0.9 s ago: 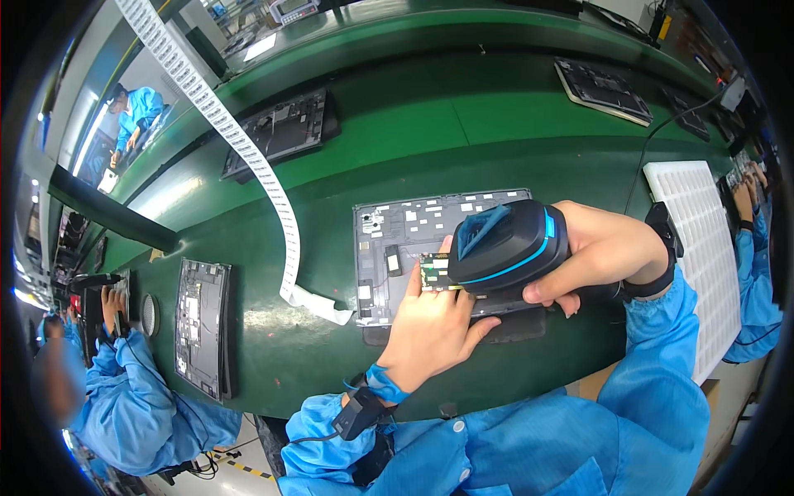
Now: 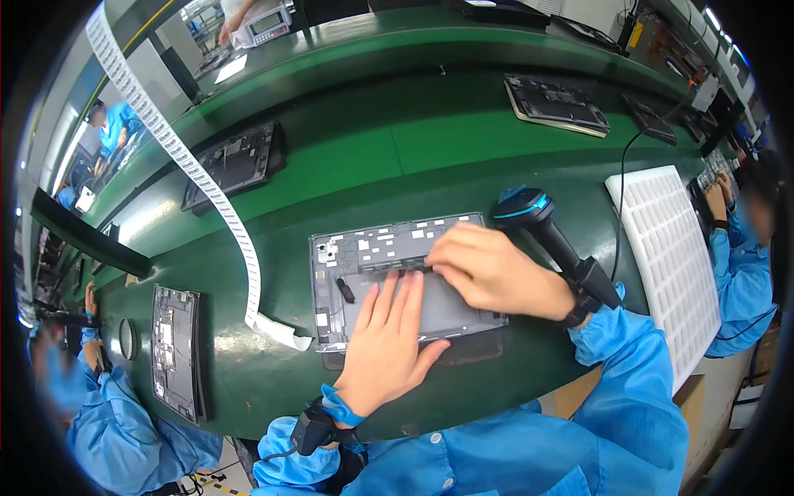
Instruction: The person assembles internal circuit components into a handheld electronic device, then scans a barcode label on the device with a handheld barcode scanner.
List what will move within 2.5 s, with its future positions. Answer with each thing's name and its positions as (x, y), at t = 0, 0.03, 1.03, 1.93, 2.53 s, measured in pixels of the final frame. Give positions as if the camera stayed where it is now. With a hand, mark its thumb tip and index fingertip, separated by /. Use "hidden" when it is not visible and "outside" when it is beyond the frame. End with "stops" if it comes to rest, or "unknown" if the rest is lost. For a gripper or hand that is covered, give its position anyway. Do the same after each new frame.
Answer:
left hand: (439, 346)/(412, 293) (441, 345)/(416, 288) (382, 269)/(381, 240) (386, 272)/(391, 245) (286, 264)/(288, 259)
right hand: (444, 281)/(436, 265) (442, 267)/(436, 255) (445, 245)/(442, 225) (478, 277)/(460, 255) (470, 382)/(469, 325)

